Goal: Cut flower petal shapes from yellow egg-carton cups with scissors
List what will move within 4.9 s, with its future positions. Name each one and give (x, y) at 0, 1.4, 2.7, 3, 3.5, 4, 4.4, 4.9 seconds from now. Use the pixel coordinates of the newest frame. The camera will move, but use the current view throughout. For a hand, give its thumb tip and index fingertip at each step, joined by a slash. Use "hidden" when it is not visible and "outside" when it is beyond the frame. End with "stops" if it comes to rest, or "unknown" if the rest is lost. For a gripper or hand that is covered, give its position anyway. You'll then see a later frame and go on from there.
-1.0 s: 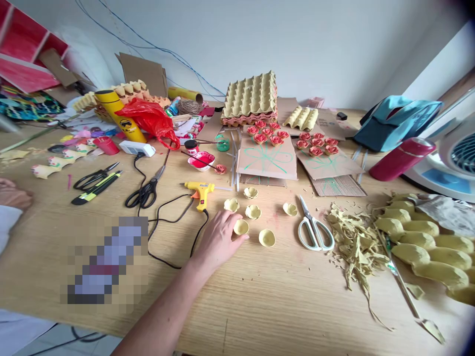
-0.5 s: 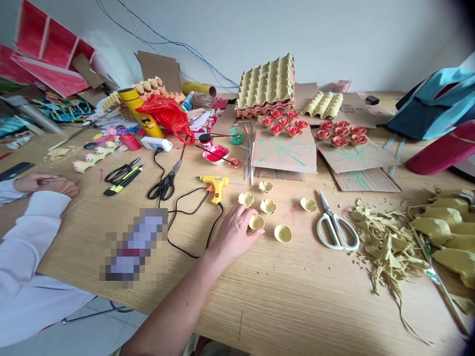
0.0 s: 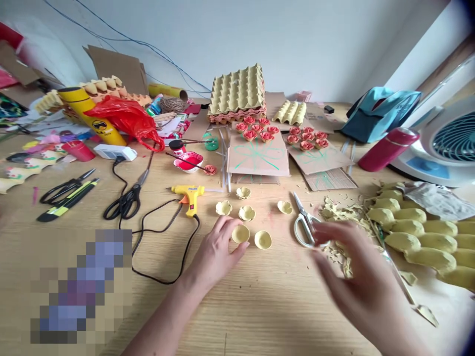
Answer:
yellow egg-carton cup: (240, 233) (257, 250) (260, 249) (260, 245) (251, 240) (248, 239) (248, 240) (251, 244)
yellow egg-carton cup: (263, 239) (260, 248) (259, 245) (254, 240) (249, 237) (247, 235) (247, 236) (252, 241)
left hand: (242, 241)/(244, 227) (258, 259)/(262, 240) (267, 256)/(263, 237) (263, 249)/(262, 233) (252, 243)/(252, 228) (247, 242)/(250, 227) (248, 244)/(251, 229) (251, 250)/(254, 232)

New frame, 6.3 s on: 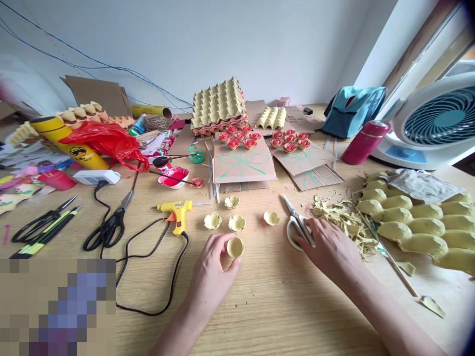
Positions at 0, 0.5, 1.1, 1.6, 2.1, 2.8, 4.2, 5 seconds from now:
yellow egg-carton cup: (235, 250) (235, 252) (258, 265) (251, 258) (260, 273) (245, 253) (262, 272) (262, 271)
yellow egg-carton cup: (235, 247) (235, 249) (261, 264) (265, 260) (270, 249) (268, 251) (267, 273) (264, 268)
white-handled scissors: (298, 223) (304, 220) (284, 244) (289, 243) (298, 237) (297, 239) (278, 246) (289, 240)
left hand: (232, 257)/(236, 240) (233, 258)/(237, 242) (261, 275)/(261, 255) (254, 273)/(251, 248) (256, 283)/(263, 257) (244, 262)/(249, 244) (269, 288)/(271, 260) (267, 284)/(265, 256)
right hand: (300, 236)/(305, 232) (306, 231)/(306, 229) (266, 274)/(272, 260) (270, 273)/(274, 256) (278, 259)/(280, 242) (273, 259)/(276, 245) (271, 265)/(281, 265) (272, 265)/(276, 251)

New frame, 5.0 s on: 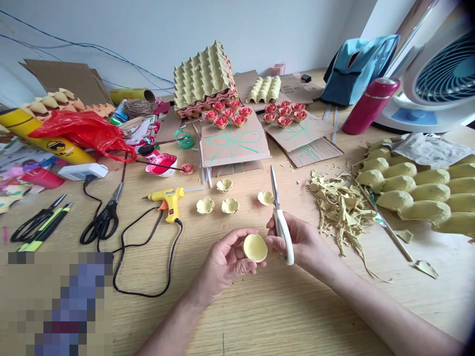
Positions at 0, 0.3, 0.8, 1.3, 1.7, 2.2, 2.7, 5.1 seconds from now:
yellow egg-carton cup: (254, 250) (255, 252) (257, 251) (256, 251) (259, 257) (251, 250) (250, 248) (218, 230)
yellow egg-carton cup: (255, 247) (256, 249) (259, 251) (259, 250) (261, 255) (252, 244) (255, 243) (268, 225)
white-handled scissors: (281, 219) (276, 221) (281, 218) (280, 219) (276, 222) (280, 227) (286, 224) (304, 213)
left hand: (258, 262)/(257, 236) (257, 264)/(259, 240) (262, 265)/(262, 238) (260, 262)/(267, 232) (262, 268)/(266, 243) (250, 248)/(260, 239) (255, 252)/(257, 233) unknown
right hand: (263, 244)/(269, 230) (260, 251)/(266, 235) (264, 246)/(269, 231) (262, 245)/(269, 232) (259, 249)/(266, 235) (263, 252)/(266, 243) (265, 250)/(273, 241) (279, 236)/(281, 224)

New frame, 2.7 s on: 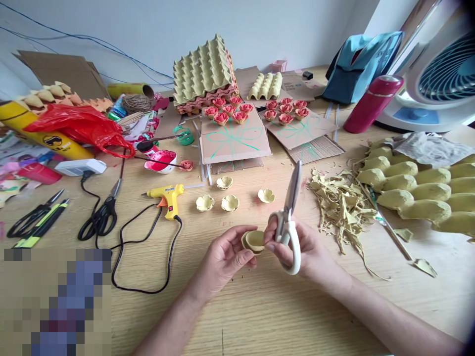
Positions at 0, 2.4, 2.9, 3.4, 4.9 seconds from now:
yellow egg-carton cup: (250, 245) (218, 226) stops
yellow egg-carton cup: (255, 240) (268, 223) (268, 221) (270, 219) (248, 217)
white-handled scissors: (287, 222) (305, 211) (306, 210) (313, 210) (292, 262)
right hand: (265, 247)/(273, 238) (280, 234)/(282, 221) (278, 233)/(282, 223) (284, 233)/(285, 223) (281, 279)/(292, 286)

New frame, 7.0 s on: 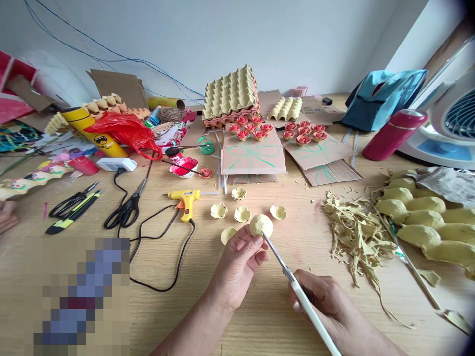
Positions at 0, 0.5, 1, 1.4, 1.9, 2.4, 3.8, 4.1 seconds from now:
yellow egg-carton cup: (260, 226) (247, 219) (253, 226) (256, 228) (259, 231) (264, 228) (264, 233) (264, 233)
left hand: (266, 238)/(263, 233) (252, 229)/(249, 231) (245, 226)/(249, 232) (245, 227)/(250, 235) (247, 228)/(253, 233) (250, 228)/(257, 237) (264, 240)/(264, 243) (263, 239)/(265, 243)
right hand: (284, 300)/(302, 312) (289, 314)/(306, 324) (296, 306)/(303, 323) (295, 309)/(301, 322) (293, 314)/(301, 322) (288, 307)/(303, 314) (289, 303)/(292, 309) (290, 302)/(295, 310)

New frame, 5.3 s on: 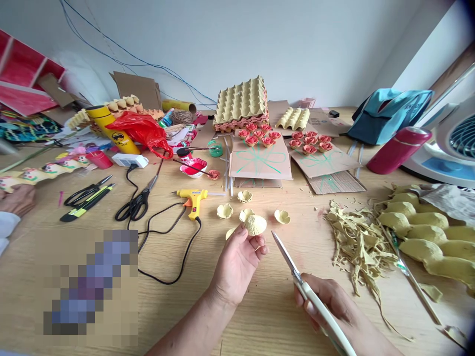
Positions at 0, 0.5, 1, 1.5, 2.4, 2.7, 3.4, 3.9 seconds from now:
yellow egg-carton cup: (255, 225) (264, 230) (265, 231) (273, 235) (282, 241) (282, 242) (281, 241) (276, 245)
left hand: (249, 228)/(251, 227) (253, 228)/(263, 233) (260, 234)/(262, 235) (281, 250)/(278, 248) (292, 256)/(286, 260) (292, 257)/(286, 259) (290, 258)/(284, 253) (279, 249)/(277, 245)
right hand: (297, 303)/(305, 319) (294, 304)/(300, 319) (291, 305)/(301, 314) (302, 301)/(289, 309) (312, 297)/(296, 304) (310, 297)/(297, 306) (307, 295)/(299, 304) (288, 294)/(303, 302)

